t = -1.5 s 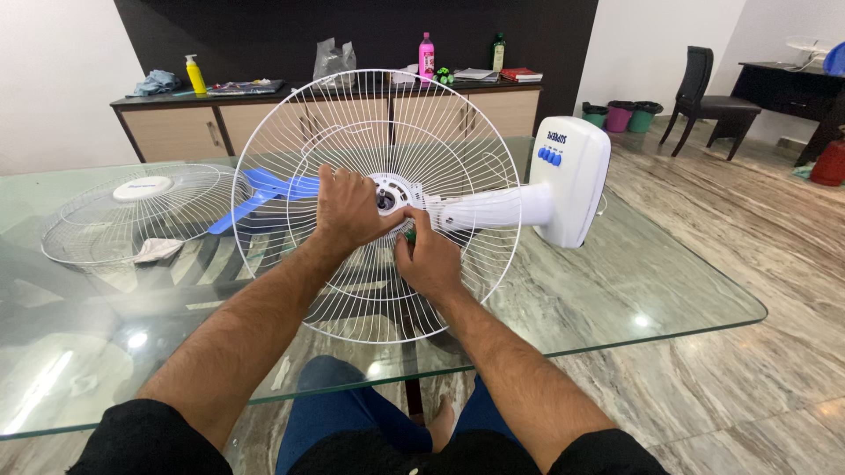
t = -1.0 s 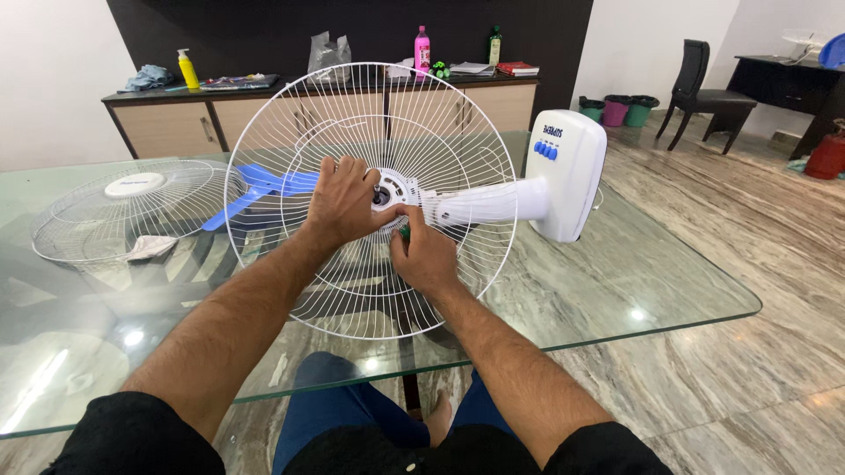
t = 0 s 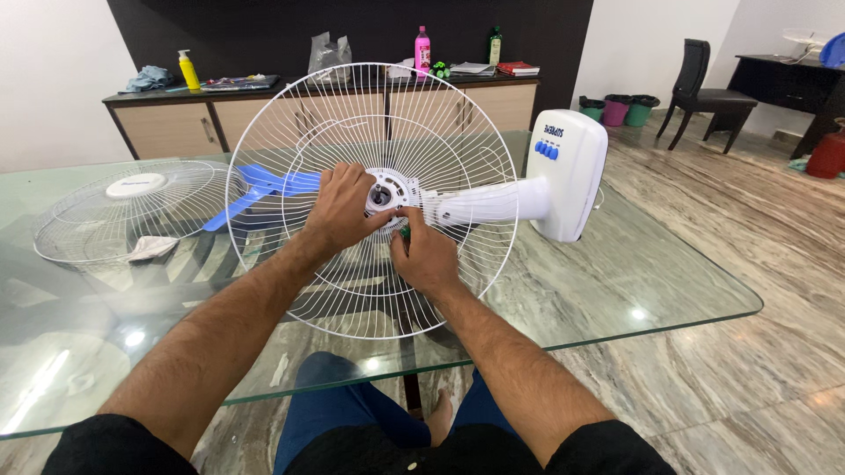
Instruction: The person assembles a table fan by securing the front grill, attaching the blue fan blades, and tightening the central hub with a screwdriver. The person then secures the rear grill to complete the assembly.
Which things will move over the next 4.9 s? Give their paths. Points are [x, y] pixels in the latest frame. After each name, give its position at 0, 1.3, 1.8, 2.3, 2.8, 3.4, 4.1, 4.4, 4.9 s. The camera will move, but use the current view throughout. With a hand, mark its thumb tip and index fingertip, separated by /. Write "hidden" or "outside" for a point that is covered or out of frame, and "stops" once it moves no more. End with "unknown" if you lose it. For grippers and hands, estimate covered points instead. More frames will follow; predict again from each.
left hand: [399, 218]/[372, 187] [390, 217]/[375, 184] [386, 218]/[377, 185] [375, 221]/[385, 182] [402, 216]/[367, 178] [396, 212]/[368, 188] [396, 215]/[368, 189] [395, 216]/[371, 187] [380, 219]/[381, 181]

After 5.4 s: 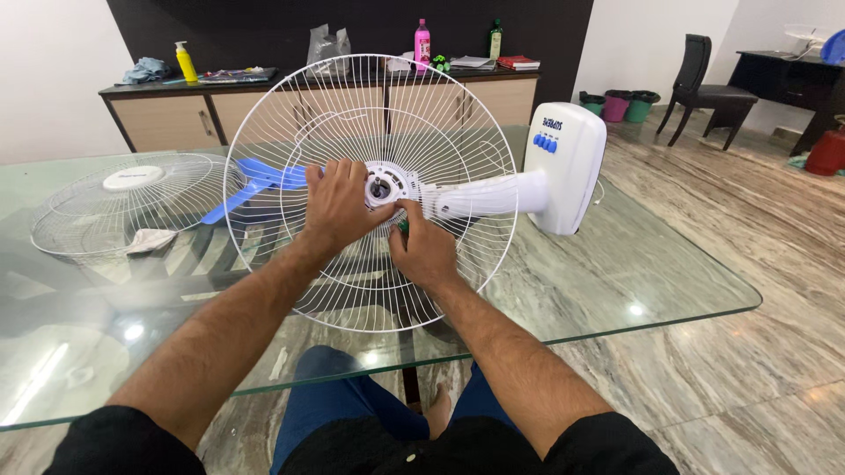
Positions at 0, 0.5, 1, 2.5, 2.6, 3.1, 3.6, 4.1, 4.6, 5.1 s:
left hand: [398, 210]/[361, 175] [396, 202]/[362, 182] [400, 203]/[364, 185] [392, 211]/[373, 176] [386, 211]/[379, 177] [388, 211]/[382, 173] [400, 207]/[356, 176] [402, 199]/[363, 184] stops

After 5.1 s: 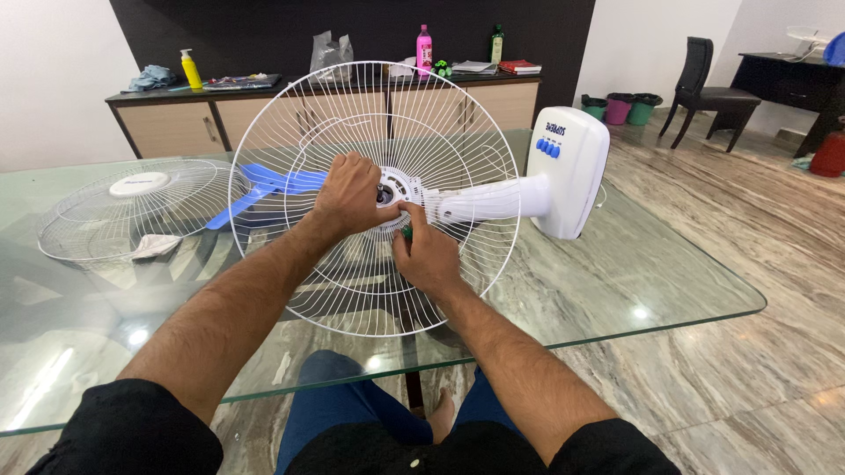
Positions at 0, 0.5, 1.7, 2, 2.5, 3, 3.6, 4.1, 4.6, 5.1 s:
green-handled screwdriver: [407, 232] [407, 232] [406, 224] [386, 221] [311, 196] [350, 196] [364, 196] stops
left hand: [398, 209]/[365, 189] [399, 209]/[365, 187] [381, 221]/[373, 224] [389, 236]/[383, 233] [298, 175]/[310, 178] [368, 207]/[357, 188] [382, 222]/[362, 186] [382, 221]/[365, 185] stops
right hand: [396, 236]/[403, 207] [394, 236]/[402, 209] [398, 232]/[409, 205] [381, 235]/[389, 198] [374, 217]/[387, 173] [387, 219]/[380, 179] [390, 219]/[381, 178] [392, 220]/[380, 181] [388, 215]/[380, 182] [384, 217]/[385, 190]

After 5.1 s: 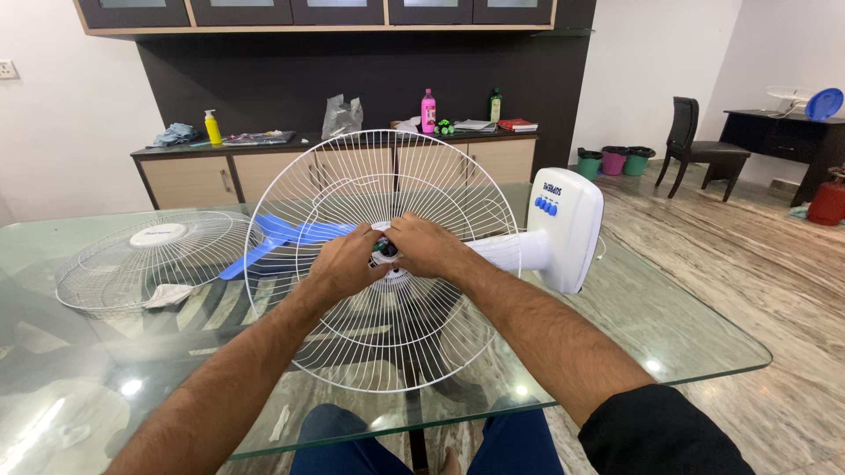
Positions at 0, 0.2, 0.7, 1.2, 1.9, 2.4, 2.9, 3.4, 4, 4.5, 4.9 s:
green-handled screwdriver: [378, 245] [377, 245] [372, 244] [374, 244] [398, 257] [403, 263] [402, 263] [399, 258] [329, 207] [230, 268] [259, 301]
white plastic grill lock nut: [387, 249] [386, 250] [383, 249] [385, 248] [400, 256] stops
left hand: [388, 271]/[377, 242] [386, 269]/[378, 239] [383, 272]/[374, 238] [390, 272]/[381, 234] [414, 278]/[386, 243] [419, 276]/[387, 246] [417, 275]/[388, 245] [408, 282]/[394, 244] [351, 216]/[339, 200] [256, 251]/[258, 255] [259, 262]/[286, 254]
right hand: [391, 269]/[392, 243] [390, 271]/[393, 243] [390, 267]/[385, 226] [459, 242]/[482, 209] [487, 233]/[509, 207] [435, 268]/[449, 236] [437, 272]/[450, 237] [439, 271]/[450, 236] [406, 279]/[413, 229] [395, 280]/[404, 242] [401, 279]/[410, 243]

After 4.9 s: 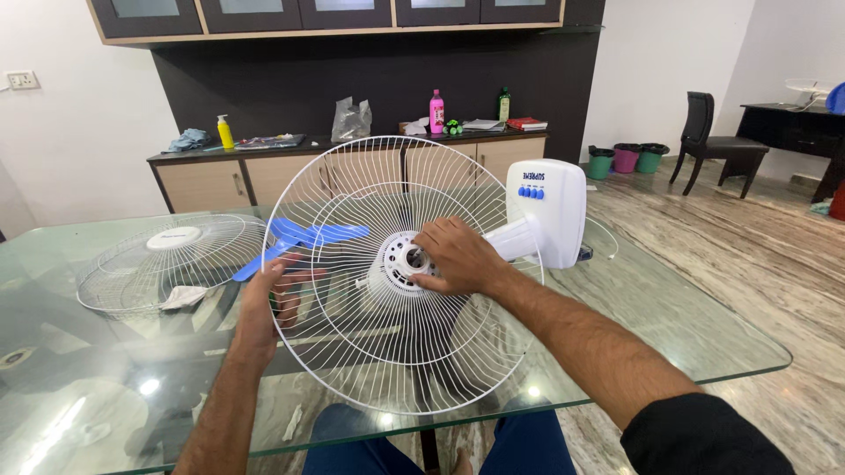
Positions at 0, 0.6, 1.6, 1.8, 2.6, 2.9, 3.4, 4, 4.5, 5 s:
green-handled screwdriver: [273, 303] [334, 312] stops
left hand: [273, 265]/[299, 257] [359, 304]/[349, 266] [417, 296]/[409, 264] [416, 295]/[409, 264] [414, 293]/[409, 265] [413, 292]/[408, 265] [410, 292]/[407, 266] stops
right hand: [413, 281]/[422, 245] [413, 283]/[422, 245] [410, 287]/[424, 254] [411, 287]/[425, 256] [404, 284]/[423, 256] [399, 281]/[424, 259] [396, 270]/[429, 261] [414, 288]/[420, 246] [410, 288]/[419, 251] [413, 287]/[426, 255]

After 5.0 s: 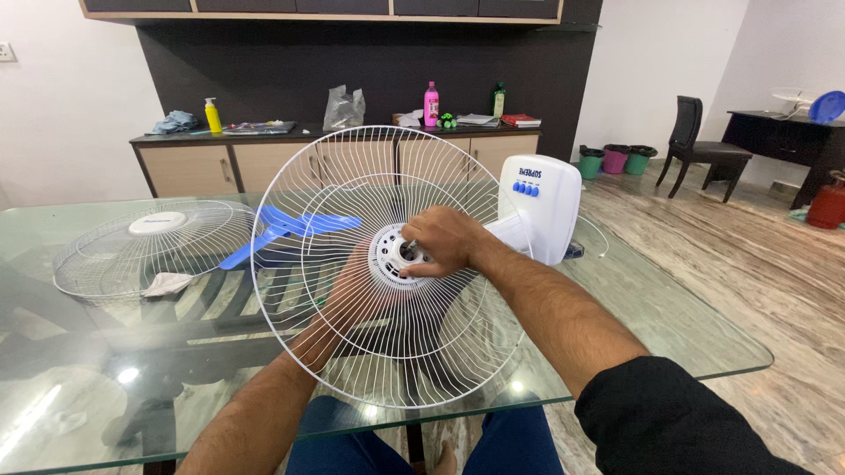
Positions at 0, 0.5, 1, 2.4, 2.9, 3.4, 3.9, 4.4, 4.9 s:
left hand: [397, 278]/[399, 256] [395, 277]/[398, 256] [393, 275]/[398, 256] [202, 205]/[197, 196] [420, 274]/[395, 241] [420, 266]/[402, 238] [421, 258]/[387, 230] [424, 258]/[384, 241] [424, 260]/[386, 241]
right hand: [405, 277]/[418, 246] [399, 273]/[413, 245] [395, 270]/[423, 251] [400, 276]/[429, 265] [417, 279]/[432, 267] [424, 281]/[431, 256] [425, 280]/[436, 251] stops

